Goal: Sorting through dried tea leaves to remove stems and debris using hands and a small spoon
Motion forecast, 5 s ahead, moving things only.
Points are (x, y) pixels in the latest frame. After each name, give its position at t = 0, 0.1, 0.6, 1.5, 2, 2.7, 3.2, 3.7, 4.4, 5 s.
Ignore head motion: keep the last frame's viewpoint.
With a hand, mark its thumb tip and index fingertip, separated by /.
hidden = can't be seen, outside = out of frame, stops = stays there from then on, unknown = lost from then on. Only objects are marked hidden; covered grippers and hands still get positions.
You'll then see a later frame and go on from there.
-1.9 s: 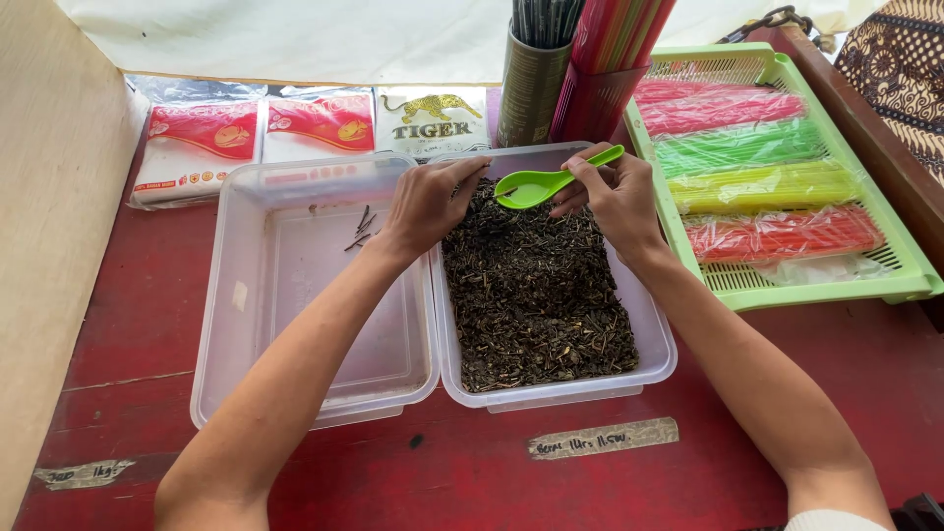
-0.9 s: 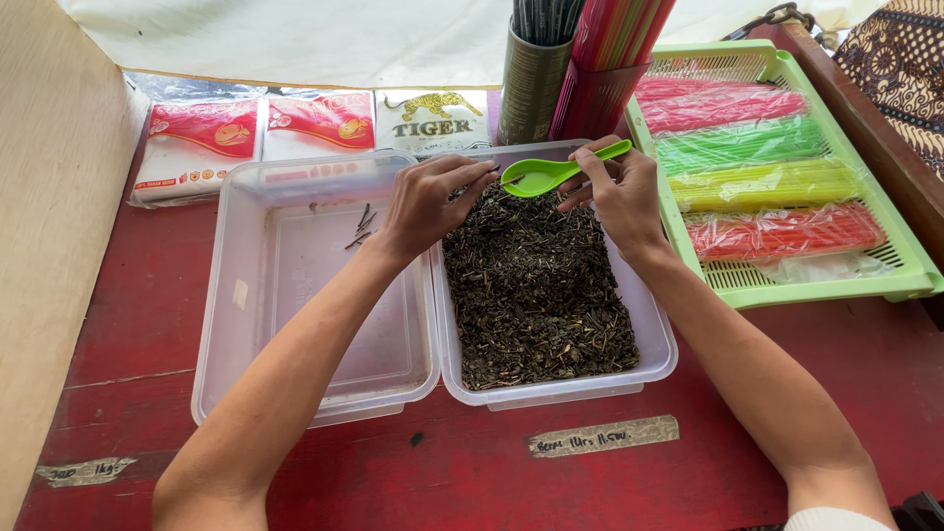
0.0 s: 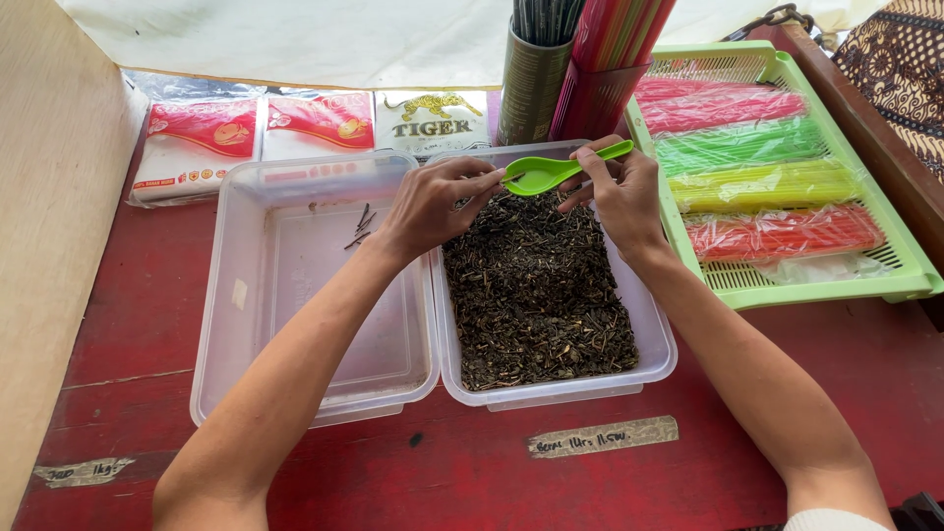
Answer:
green plastic spoon: (558, 170) (559, 169) (558, 172) (552, 166) (545, 181) (530, 195) (530, 198) (531, 196) (534, 196) (574, 207)
left hand: (494, 188)/(505, 179) (493, 190)/(504, 182) (498, 191)/(507, 183) (489, 182)/(494, 179) (496, 196)/(495, 191) (503, 200)/(499, 198) (501, 196)/(509, 198) (505, 201)/(509, 203) (503, 197)/(503, 201) (491, 176)/(495, 175)
right hand: (581, 150)/(569, 156) (581, 150)/(569, 156) (580, 152)/(568, 158) (572, 155)/(560, 158) (564, 170)/(557, 174) (544, 184)/(536, 182) (542, 191)/(534, 188) (544, 187)/(536, 185) (546, 187)/(539, 188) (597, 151)/(594, 181)

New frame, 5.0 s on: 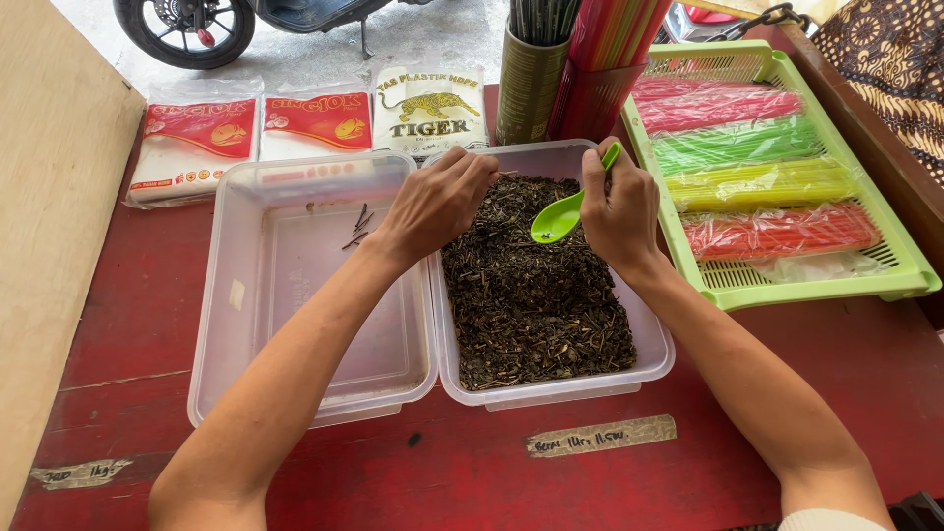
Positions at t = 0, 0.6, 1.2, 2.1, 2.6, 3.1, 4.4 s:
green plastic spoon: (571, 207) (568, 214) (567, 216) (564, 218) (562, 216) (554, 220) (523, 227)
right hand: (593, 150)/(591, 180) (584, 156)/(586, 180) (582, 156)/(588, 183) (576, 161)/(583, 185) (575, 161)/(580, 187) (564, 167)/(565, 192) (530, 197)/(527, 218)

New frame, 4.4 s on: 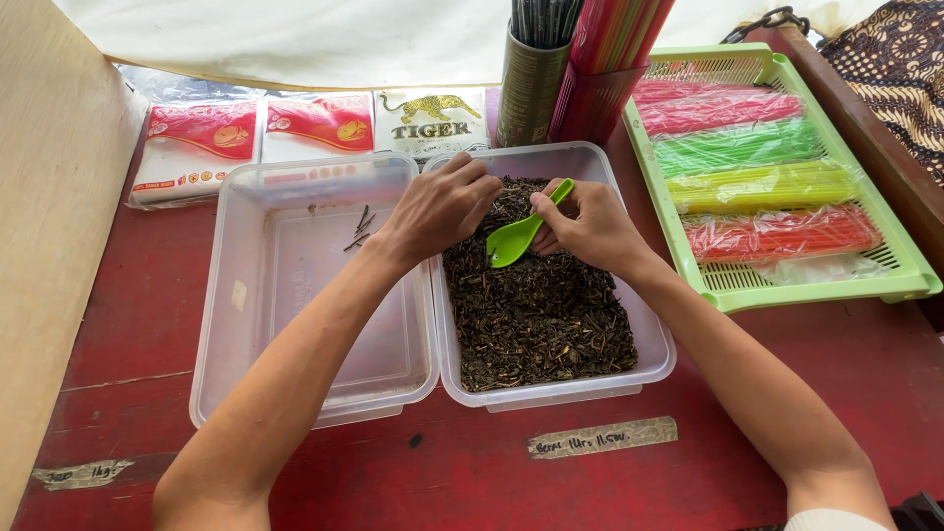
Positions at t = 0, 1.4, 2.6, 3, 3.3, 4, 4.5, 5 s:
green plastic spoon: (525, 229) (550, 178) (551, 178) (544, 181) (536, 173) (525, 197) (552, 166) (578, 156)
pinch of thin brown tea stems: hidden hidden (454, 166) (364, 279) (379, 297) (379, 297) (379, 297) hidden
left hand: (495, 192)/(496, 189) (492, 185)/(496, 185) (442, 163)/(446, 164) (351, 267)/(356, 265) (379, 260)/(379, 258) (477, 192)/(481, 191) (495, 194)/(499, 191) (491, 198)/(494, 194)
right hand: (532, 198)/(529, 219) (578, 152)/(563, 166) (572, 160)/(565, 176) (567, 164)/(558, 176) (550, 171)/(543, 170) (557, 207)/(539, 192) (573, 173)/(564, 166) (583, 147)/(586, 149)

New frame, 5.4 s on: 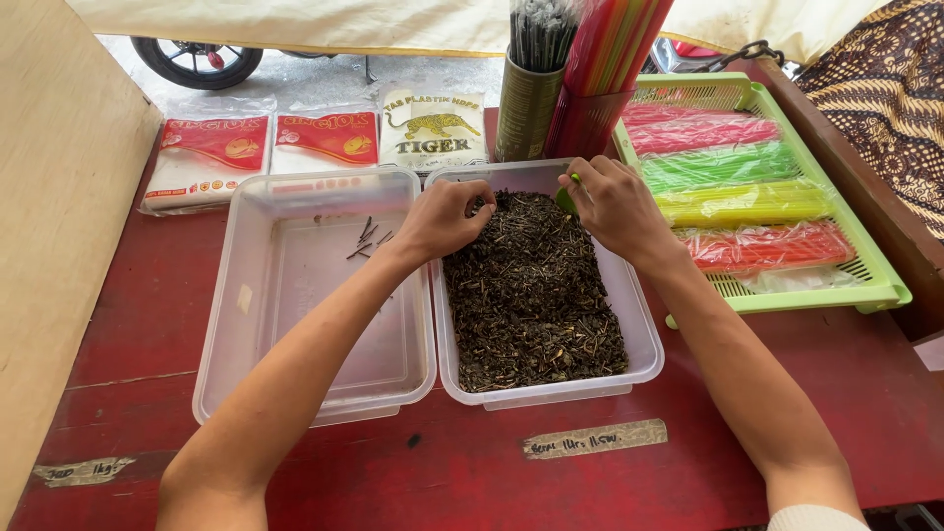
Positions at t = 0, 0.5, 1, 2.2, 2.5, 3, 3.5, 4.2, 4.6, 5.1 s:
green plastic spoon: (568, 193) (570, 196) (573, 195) (552, 192) (549, 191) (549, 192) (548, 192) (565, 207) (555, 213) (550, 210)
left hand: (487, 211)/(491, 210) (487, 212)/(491, 210) (498, 236)/(494, 233) (500, 233)/(490, 235) (496, 233)/(489, 233) (495, 236)/(494, 231) (495, 236)/(499, 228) (495, 238)/(500, 225) (496, 238)/(502, 224) (504, 236)/(519, 213)
right hand: (562, 181)/(568, 181) (566, 181)/(572, 186) (569, 179)/(578, 182) (548, 178)/(557, 193) (548, 176)/(556, 190) (549, 180)/(556, 192) (549, 181)/(555, 193) (567, 167)/(576, 183) (557, 178)/(564, 194) (558, 184)/(562, 199)

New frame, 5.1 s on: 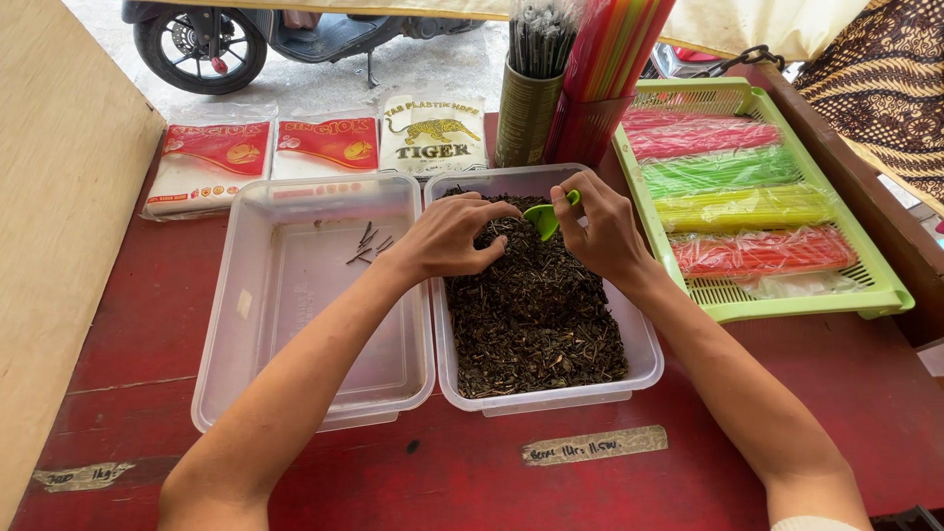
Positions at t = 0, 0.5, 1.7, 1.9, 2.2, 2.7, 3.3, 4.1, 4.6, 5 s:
green plastic spoon: (549, 215) (552, 211) (567, 228) (567, 227) (566, 232) (554, 227) (547, 228) (542, 225) (551, 201) (544, 195)
left hand: (502, 242)/(518, 219) (503, 232)/(528, 218) (507, 239)/(520, 228) (509, 244)/(520, 234) (512, 247)/(518, 242) (514, 250)/(517, 242) (513, 252)/(516, 240) (489, 235)/(499, 232) (509, 240)/(516, 225) (500, 230)/(509, 217)
right hand: (557, 190)/(560, 204) (564, 187)/(561, 203) (578, 173)/(580, 198) (584, 169)/(582, 193) (574, 174)/(576, 196) (567, 172)/(563, 198) (559, 179)/(556, 201) (550, 182)/(547, 203) (578, 168)/(567, 183) (565, 174)/(555, 184)

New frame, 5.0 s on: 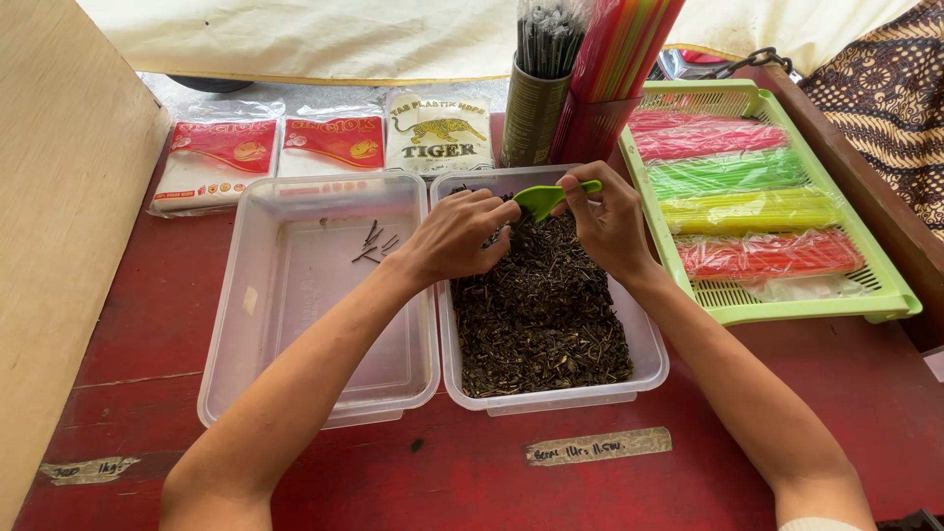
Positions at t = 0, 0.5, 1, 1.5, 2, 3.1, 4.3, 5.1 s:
green plastic spoon: (550, 196) (554, 189) (572, 220) (570, 222) (570, 219) (559, 220) (560, 211) (558, 212)
left hand: (506, 231)/(515, 218) (503, 232)/(513, 222) (502, 231)/(510, 226) (503, 233)/(509, 229) (503, 234)/(507, 232) (503, 250)/(515, 245) (511, 236)/(515, 234) (508, 228)/(499, 232)
right hand: (572, 175)/(562, 185) (566, 177)/(565, 188) (583, 169)/(587, 198) (580, 170)/(586, 200) (587, 166)/(587, 195) (580, 163)/(571, 192) (588, 159)/(575, 184) (587, 159)/(575, 185)

